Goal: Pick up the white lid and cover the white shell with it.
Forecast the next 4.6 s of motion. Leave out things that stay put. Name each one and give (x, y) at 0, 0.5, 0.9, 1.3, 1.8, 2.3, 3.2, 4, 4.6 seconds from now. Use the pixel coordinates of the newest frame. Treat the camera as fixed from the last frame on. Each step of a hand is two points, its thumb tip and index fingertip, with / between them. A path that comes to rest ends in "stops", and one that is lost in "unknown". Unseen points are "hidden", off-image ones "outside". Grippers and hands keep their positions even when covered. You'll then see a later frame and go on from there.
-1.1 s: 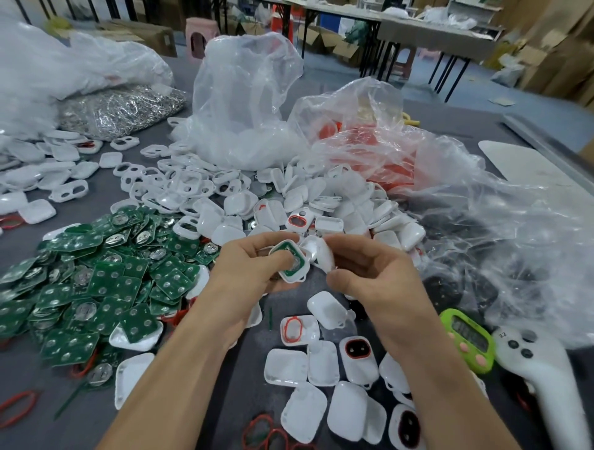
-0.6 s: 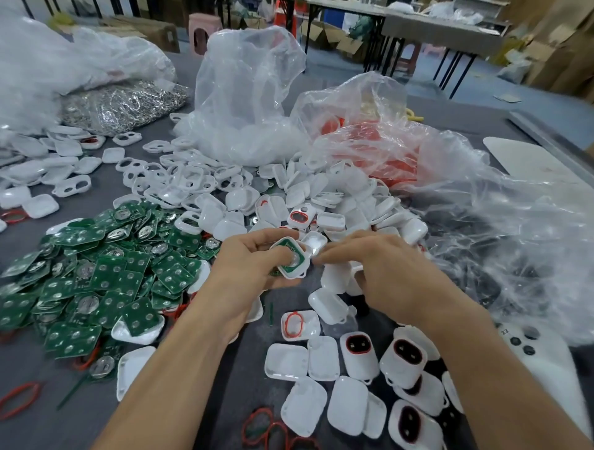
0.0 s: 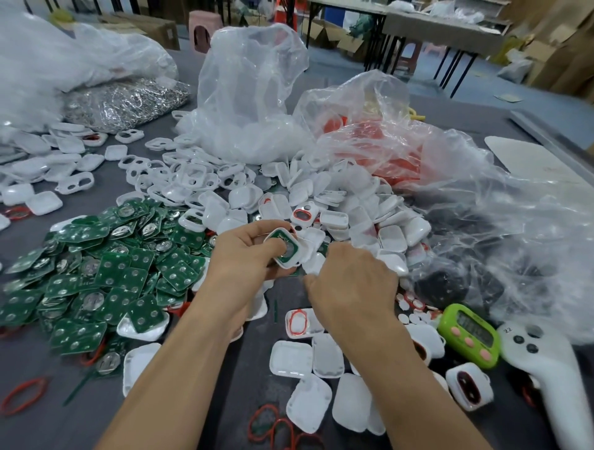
white shell with green circuit board and red-rimmed black face: (286, 248) (285, 249) (296, 253) (303, 250) (306, 251) (300, 247) (317, 255) (312, 256) (323, 249)
white plastic lid: (316, 264) (298, 249) (302, 249) (309, 246) (311, 247) (301, 245) (317, 258) (311, 260) (323, 244)
left hand: (281, 251)/(291, 233) (276, 248)/(300, 232) (295, 251)/(308, 234) (306, 244)/(314, 228) (309, 246)/(323, 228) (311, 245)/(321, 231) (310, 249)/(314, 238) (303, 250)/(309, 241) (319, 248)/(319, 229)
right hand: (315, 270)/(328, 264) (302, 257)/(296, 230) (302, 250)/(299, 238) (310, 251)/(309, 229) (308, 255)/(313, 231) (303, 271)/(314, 241) (325, 248)/(325, 240) (316, 261)/(317, 237) (324, 251)/(329, 235)

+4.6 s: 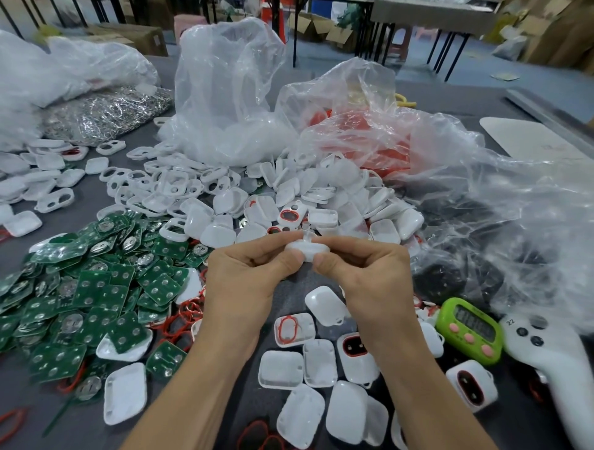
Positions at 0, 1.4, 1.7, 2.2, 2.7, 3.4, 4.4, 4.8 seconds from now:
white shell with green circuit board and red-rimmed black face: (307, 252) (302, 245) (303, 247) (309, 250) (312, 263) (302, 259) (303, 261) (314, 265)
left hand: (303, 251)/(302, 231) (292, 239)/(291, 226) (293, 243)/(301, 235) (298, 246)/(305, 233) (303, 257)/(313, 239) (297, 251)/(298, 245) (303, 262)/(308, 235) (304, 250)/(314, 243)
right hand: (309, 255)/(312, 237) (311, 248)/(295, 243) (310, 250)/(294, 255) (303, 263)/(294, 254) (309, 260)/(302, 260) (304, 273)/(288, 264) (310, 257)/(293, 256) (306, 254)/(297, 254)

